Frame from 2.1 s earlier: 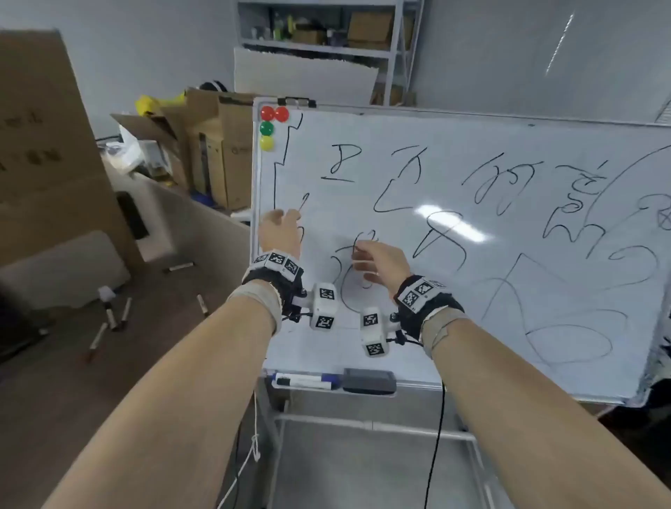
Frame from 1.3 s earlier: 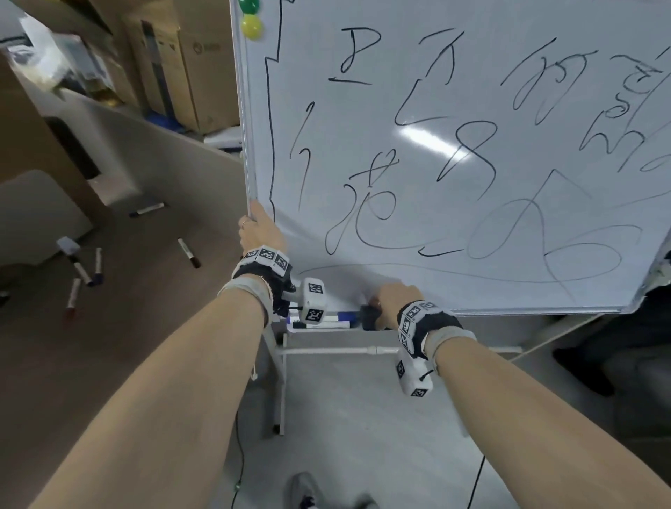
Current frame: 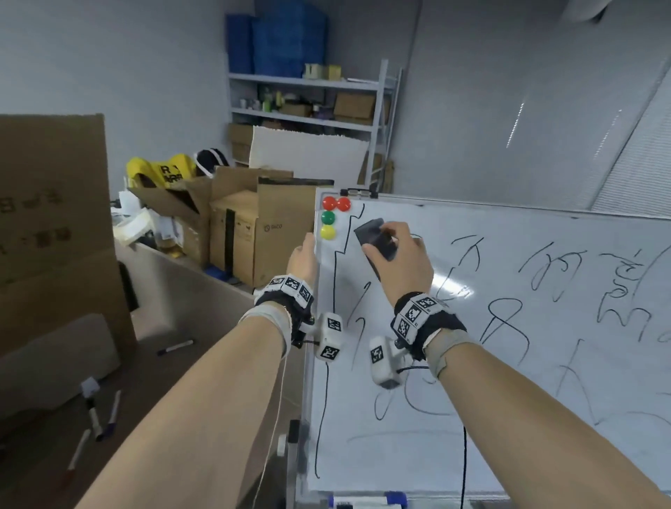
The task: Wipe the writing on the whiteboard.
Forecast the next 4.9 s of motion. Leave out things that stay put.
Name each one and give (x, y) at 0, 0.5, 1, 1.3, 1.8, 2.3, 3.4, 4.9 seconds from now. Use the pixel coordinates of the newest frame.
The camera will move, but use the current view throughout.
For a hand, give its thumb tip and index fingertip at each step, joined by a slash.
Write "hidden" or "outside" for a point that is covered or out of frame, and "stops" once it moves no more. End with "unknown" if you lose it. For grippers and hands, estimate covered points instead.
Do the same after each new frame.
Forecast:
dark gray whiteboard eraser: (375, 238) (368, 209) (366, 215) (362, 219) (370, 216) (370, 210) (348, 251) (340, 347)
left hand: (314, 232)/(317, 250) (313, 208)/(320, 226) (315, 207)/(322, 224) (313, 208)/(320, 229) (312, 209)/(320, 225) (314, 208)/(319, 226) (313, 239)/(325, 261) (303, 336)/(308, 351)
right hand: (367, 246)/(383, 229) (360, 218)/(370, 197) (359, 223)/(366, 206) (356, 227)/(362, 210) (363, 223)/(370, 205) (366, 217)/(373, 202) (343, 262)/(346, 244) (357, 367)/(344, 343)

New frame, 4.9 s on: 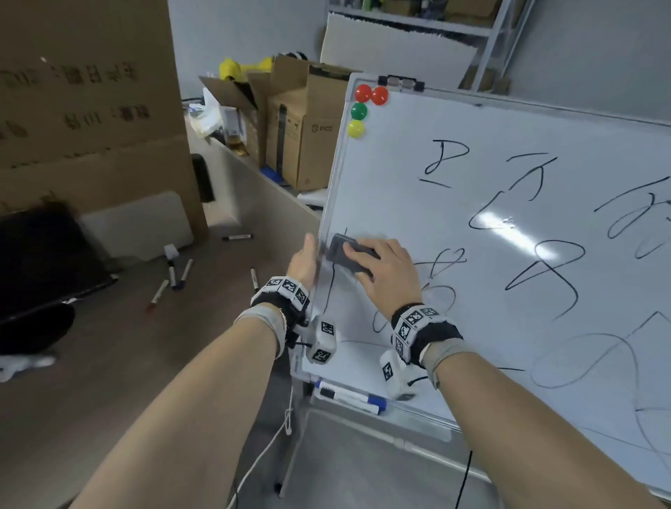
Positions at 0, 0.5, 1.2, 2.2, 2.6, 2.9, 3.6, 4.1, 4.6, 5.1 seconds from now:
dark gray whiteboard eraser: (349, 254) (336, 271) (328, 331) (326, 344) (365, 302) (356, 344) (387, 352) (417, 334) (462, 326) (453, 359)
left hand: (313, 234)/(321, 253) (301, 266)/(306, 291) (304, 273)/(315, 293) (291, 278)/(318, 296) (306, 284)/(316, 301) (311, 287)/(313, 304) (311, 277)/(313, 300) (304, 291)/(302, 295) (336, 359)/(294, 366) (402, 422)/(381, 409)
right hand: (360, 275)/(350, 248) (341, 288)/(334, 263) (337, 351)/(325, 327) (337, 362)/(323, 337) (374, 325)/(371, 296) (366, 366)/(361, 338) (392, 373)/(391, 345) (427, 359)/(427, 328) (470, 349)/(475, 318) (463, 380)/(462, 348)

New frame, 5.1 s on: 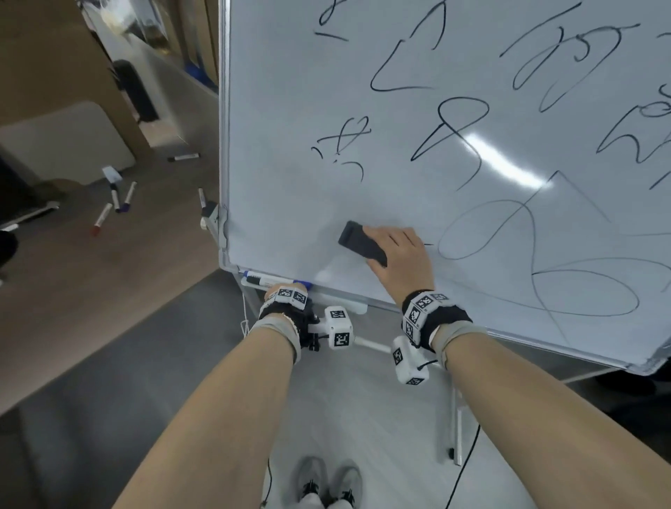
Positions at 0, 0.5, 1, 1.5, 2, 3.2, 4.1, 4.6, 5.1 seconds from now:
dark gray whiteboard eraser: (363, 244) (344, 256) (365, 275) (399, 228) (435, 202) (471, 260) (488, 224) (490, 245) (461, 306)
left hand: (320, 307)/(305, 299) (308, 305)/(300, 299) (317, 301)/(303, 297) (328, 322)/(307, 303) (363, 323)/(355, 323) (394, 299)/(404, 307) (378, 302)/(402, 312) (371, 300)/(400, 304) (381, 298)/(414, 302)
right hand: (372, 262)/(370, 231) (352, 273)/(349, 243) (375, 296)/(368, 265) (410, 250)/(411, 219) (445, 224)/(449, 190) (479, 277)/(480, 246) (497, 247)/(504, 214) (496, 269)/(505, 238) (472, 328)/(462, 301)

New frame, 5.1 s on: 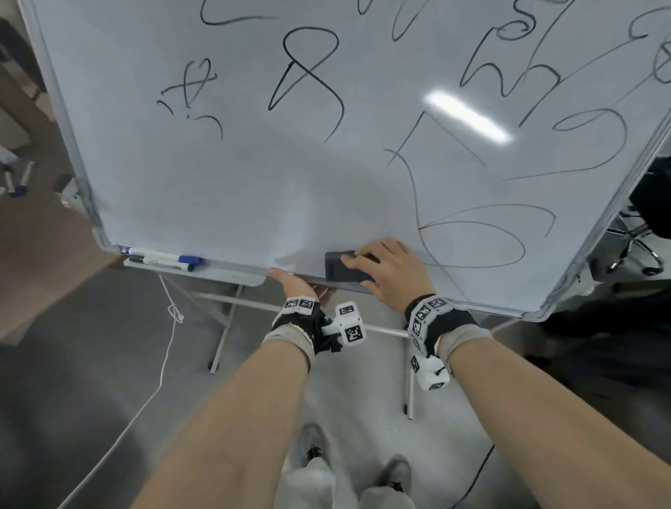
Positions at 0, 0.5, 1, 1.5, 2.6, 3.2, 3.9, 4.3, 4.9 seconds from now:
dark gray whiteboard eraser: (351, 267) (398, 216) (440, 208) (454, 254) (488, 281) (495, 283) (565, 230) (489, 235) (473, 228)
left hand: (270, 265)/(315, 266) (307, 268)/(339, 274) (323, 266)/(349, 273) (349, 273)/(374, 274) (381, 277)/(376, 295) (391, 265)/(377, 292) (380, 266)/(380, 288) (380, 266)/(371, 286) (384, 274)/(386, 290)
right hand: (365, 288)/(350, 261) (409, 238)/(409, 204) (449, 230)/(453, 196) (462, 277)/(465, 246) (496, 303)/(508, 277) (502, 305)/(519, 284) (560, 257)/(590, 237) (488, 261)/(508, 236) (475, 257)/(490, 226)

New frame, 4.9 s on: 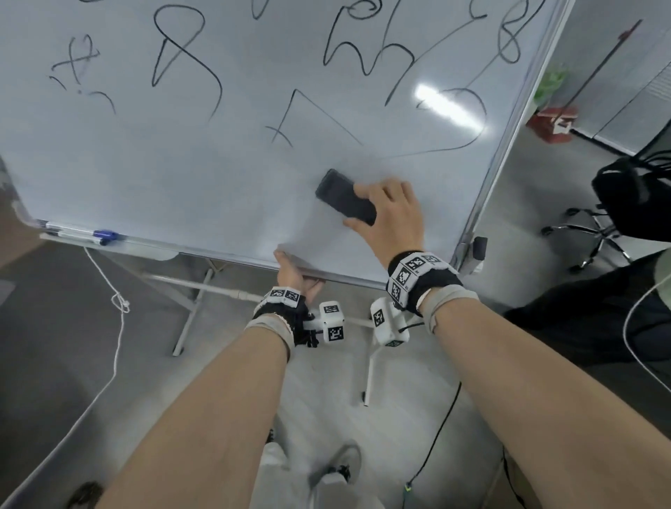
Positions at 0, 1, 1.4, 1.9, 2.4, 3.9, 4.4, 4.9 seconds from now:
dark gray whiteboard eraser: (346, 197) (387, 165) (427, 137) (346, 136) (504, 107) (256, 125) (300, 71) (320, 91)
left hand: (280, 245)/(296, 264) (267, 217)/(250, 231) (285, 172)/(245, 215) (269, 156)/(241, 201) (294, 132)/(246, 185) (186, 160)/(172, 183) (212, 150)/(180, 177) (220, 137)/(193, 169)
right hand: (349, 225)/(362, 195) (380, 188)/(406, 162) (418, 160)/(452, 136) (344, 161)/(366, 137) (477, 139)/(517, 130) (261, 155)/(273, 123) (303, 98)/(319, 63) (325, 117)/(341, 84)

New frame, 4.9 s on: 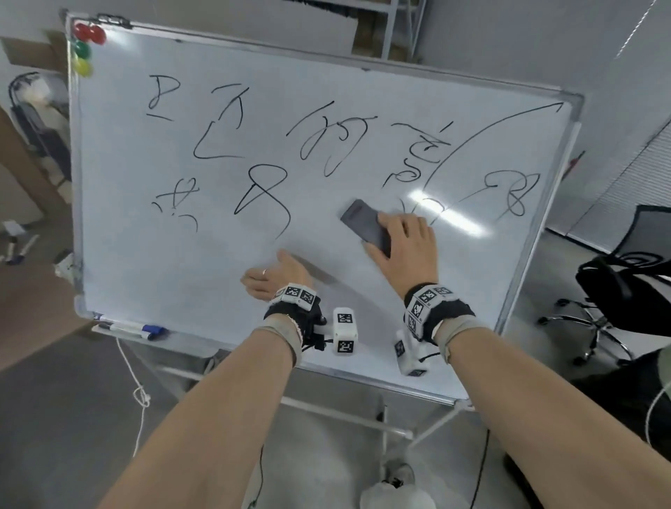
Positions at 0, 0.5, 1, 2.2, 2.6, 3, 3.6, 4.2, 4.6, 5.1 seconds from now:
dark gray whiteboard eraser: (367, 227) (400, 225) (534, 193) (540, 155) (566, 114) (575, 123) (510, 134) (516, 100) (480, 120) (475, 122)
left hand: (277, 255)/(247, 279) (331, 229)/(277, 254) (409, 215)/(331, 230) (378, 182)/(312, 214) (363, 178)/(311, 210) (371, 180)/(317, 210) (375, 178)/(313, 200) (362, 180)/(305, 200) (364, 181)/(300, 201) (346, 189)/(287, 205)
right hand: (370, 246)/(383, 223) (401, 243)/(417, 221) (519, 208)/(551, 198) (521, 167)/(553, 166) (543, 127)/(575, 123) (556, 138)/(585, 133) (502, 146)/(530, 125) (503, 120)/(532, 88) (472, 138)/(501, 104) (465, 142)/(495, 108)

